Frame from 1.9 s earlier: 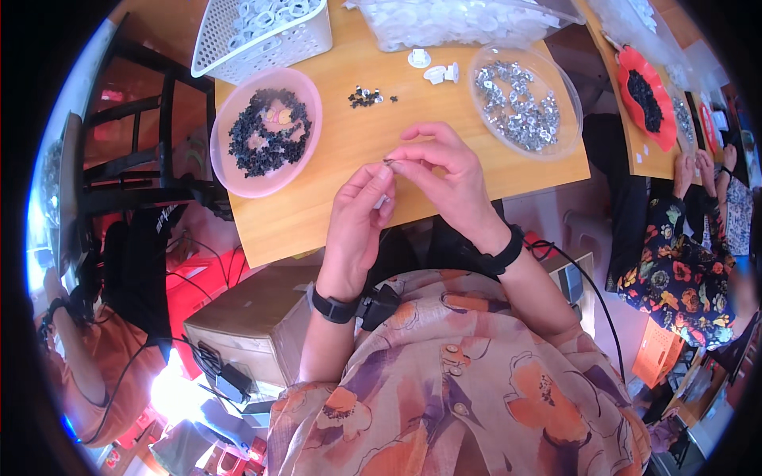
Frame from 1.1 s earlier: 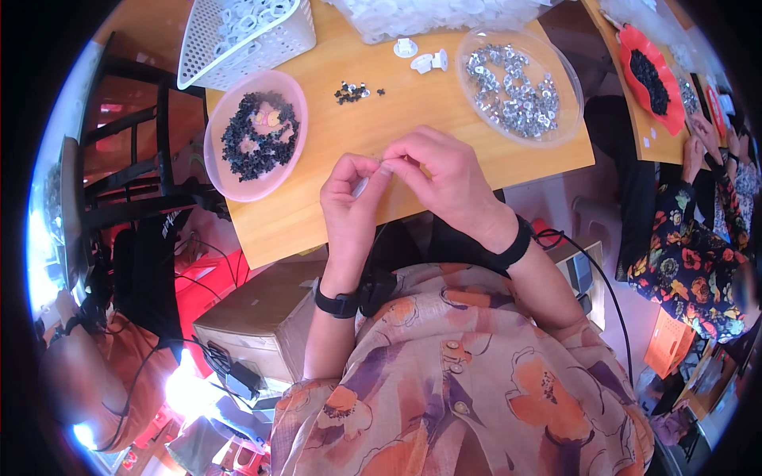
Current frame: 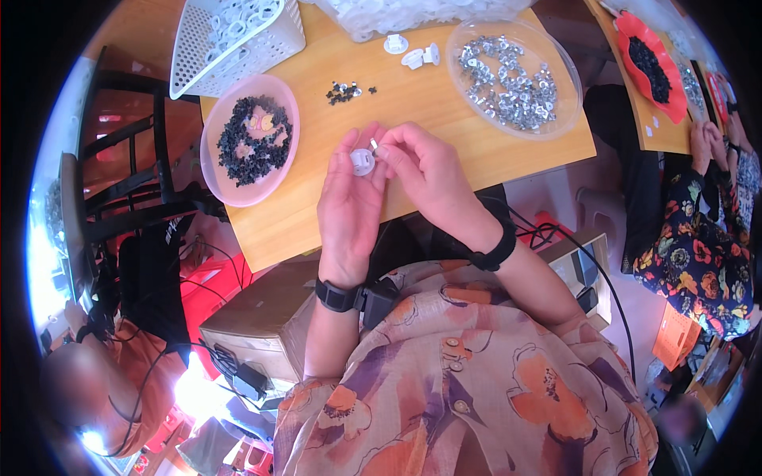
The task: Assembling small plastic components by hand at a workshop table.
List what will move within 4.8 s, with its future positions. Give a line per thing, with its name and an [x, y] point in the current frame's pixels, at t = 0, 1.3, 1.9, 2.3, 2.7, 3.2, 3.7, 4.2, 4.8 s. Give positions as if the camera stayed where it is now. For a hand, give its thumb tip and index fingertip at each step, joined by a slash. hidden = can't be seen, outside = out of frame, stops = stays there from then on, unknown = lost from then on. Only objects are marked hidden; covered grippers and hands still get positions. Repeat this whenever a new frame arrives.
left hand: [334, 153]/[360, 133] [343, 157]/[370, 143] [348, 152]/[386, 132] [347, 151]/[393, 130] [349, 153]/[388, 141] [354, 153]/[381, 132] [361, 155]/[370, 129] [360, 157]/[366, 137] [362, 157]/[368, 136]
right hand: [384, 153]/[388, 152] [378, 157]/[388, 153] [375, 171]/[375, 162] [378, 167]/[372, 156] [383, 158]/[387, 146] [381, 155]/[387, 149] [380, 156]/[388, 155] [382, 155]/[387, 146] [380, 155]/[387, 148]

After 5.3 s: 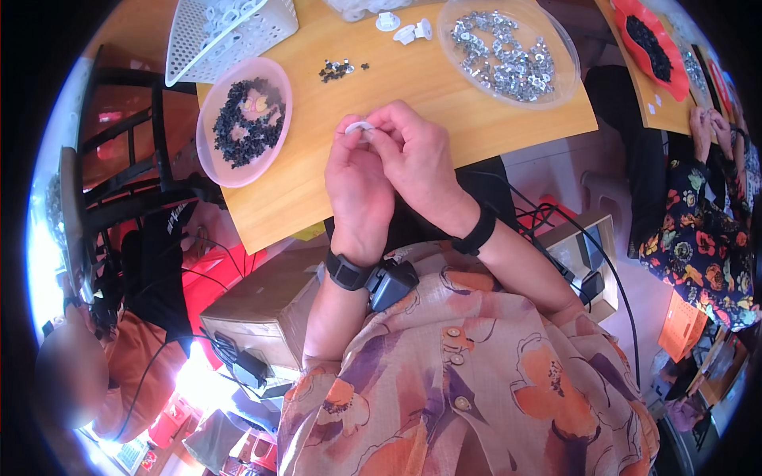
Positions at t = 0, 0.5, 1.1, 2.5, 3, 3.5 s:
white round plastic cap: [360, 129] [361, 129] [362, 126] [370, 157] [374, 155] [360, 167]
small silver metal clip: [363, 133] [365, 134] [365, 129] [373, 162] [376, 161] hidden
left hand: [350, 133]/[354, 117] [352, 131]/[358, 117] [357, 135]/[362, 112] [361, 159]/[372, 138] [371, 163]/[378, 136] [364, 166]/[368, 142]
right hand: [375, 132]/[378, 125] [371, 130]/[375, 126] [373, 129]/[376, 125] [382, 162]/[386, 156] [387, 163]/[389, 157] [379, 174]/[377, 171]

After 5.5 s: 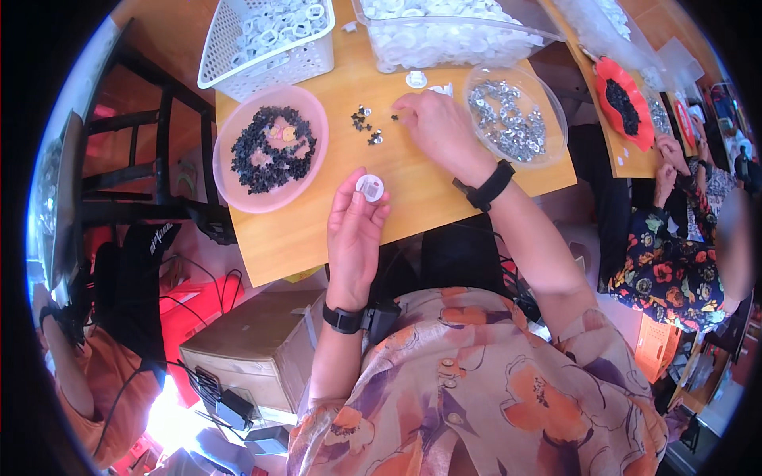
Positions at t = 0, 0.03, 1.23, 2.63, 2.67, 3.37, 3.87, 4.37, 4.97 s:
white round plastic cap: [369, 188] [370, 188] [364, 177] [385, 170] [386, 170] [382, 169] [387, 169] [383, 162] [388, 175]
small black plastic insert: [394, 117] [394, 117] [390, 154] [396, 163] [397, 163] [392, 167] [394, 170] hidden hidden
left hand: [354, 193]/[359, 171] [354, 193]/[359, 171] [382, 158]/[383, 148] [367, 171]/[379, 153] [367, 171]/[379, 153] [372, 176]/[376, 155] [382, 180]/[379, 162] [378, 173]/[378, 155] [370, 170]/[375, 159]
right hand: [406, 117]/[403, 109] [406, 117]/[403, 109] [396, 153]/[400, 167] [403, 170]/[409, 170] [403, 169]/[409, 169] [399, 170]/[406, 170] [397, 174]/[401, 173] [397, 165]/[399, 165] [418, 166]/[414, 171]

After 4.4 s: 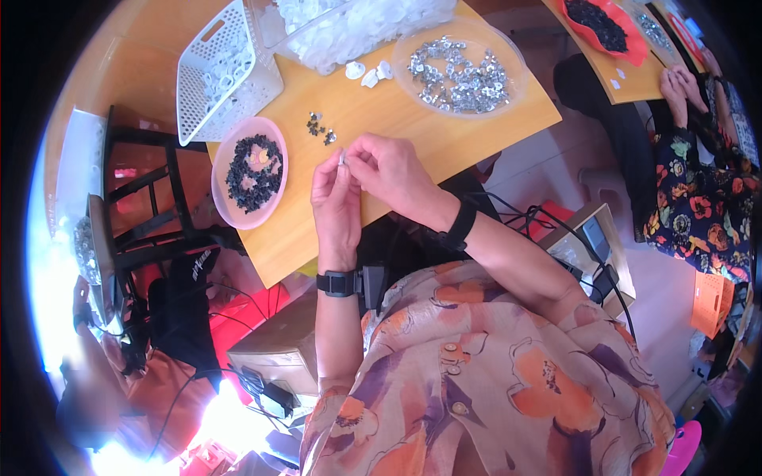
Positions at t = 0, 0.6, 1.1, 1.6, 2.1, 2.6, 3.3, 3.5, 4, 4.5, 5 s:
white round plastic cap: [370, 77] [370, 77] [370, 77] [360, 95] [337, 162] [342, 167] [340, 179] [337, 176] [330, 183] [327, 192] [329, 184]
small silver metal clip: [331, 137] [331, 137] [331, 137] [331, 137] [331, 137] [331, 137] [331, 137] [331, 137] [331, 137] [338, 141] [328, 165]
left hand: [341, 169]/[339, 153] [331, 169]/[336, 157] [357, 102]/[350, 85] [361, 104]/[357, 100] [325, 172]/[331, 149] [321, 172]/[342, 151] [327, 178]/[356, 162] [321, 178]/[344, 159] [324, 182]/[338, 164] [324, 183]/[337, 174] [332, 175]/[339, 167]
right hand: [351, 158]/[356, 157] [374, 153]/[374, 158] [369, 167]/[371, 167] [367, 175]/[372, 172] [288, 382]/[269, 388] [334, 369]/[312, 366] [349, 188]/[339, 164] [344, 187]/[338, 167] [346, 128]/[348, 117] [347, 132]/[348, 131] [332, 156]/[333, 155]

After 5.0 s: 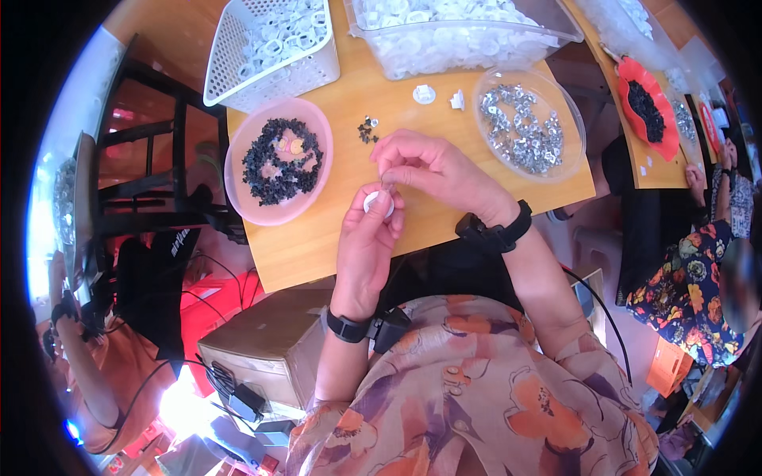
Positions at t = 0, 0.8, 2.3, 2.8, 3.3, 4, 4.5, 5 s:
white round plastic cap: [379, 203] [370, 207] [388, 188] [389, 192] [388, 191] [385, 188] stops
left hand: [381, 193]/[389, 187] [382, 192]/[382, 194] [365, 185]/[385, 162] [369, 192]/[386, 168] [375, 192]/[382, 169] [375, 193]/[377, 166] stops
right hand: [389, 174]/[389, 172] [401, 190]/[408, 186] [396, 190]/[404, 185] [392, 192]/[396, 194] [390, 194]/[396, 190] stops

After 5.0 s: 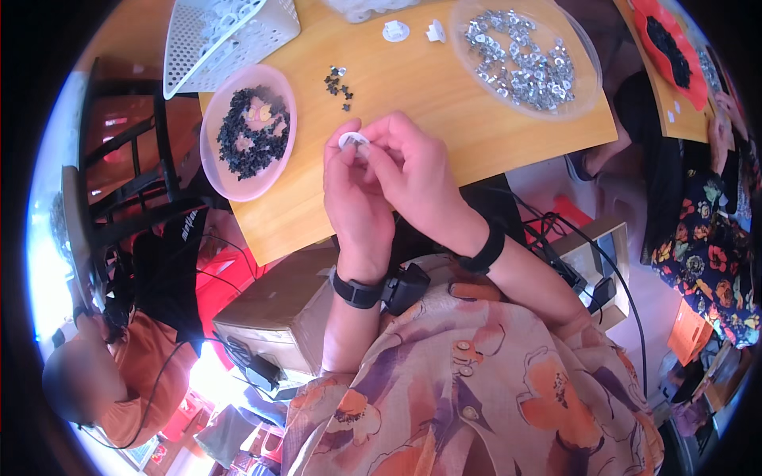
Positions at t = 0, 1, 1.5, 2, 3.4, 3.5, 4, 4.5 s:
white round plastic cap: [354, 143] [348, 166] [330, 165] [334, 161] [369, 140] [367, 139] [361, 143] [364, 145]
small black plastic insert: [346, 107] [351, 106] [352, 124] [353, 141] [369, 140] [369, 141] [361, 146] [364, 147]
left hand: [344, 147]/[349, 123] [330, 161]/[347, 146] [337, 149]/[349, 143] [343, 143]/[351, 147] [362, 147]/[371, 120] [360, 148]/[368, 120] [352, 152]/[364, 126] [352, 153]/[370, 129]
right hand: [368, 147]/[371, 139] [360, 108]/[357, 100] [359, 122]/[363, 119] [375, 131]/[378, 129] [378, 139]/[388, 139] [379, 141]/[388, 141] [374, 146]/[382, 141] [374, 148]/[382, 140]

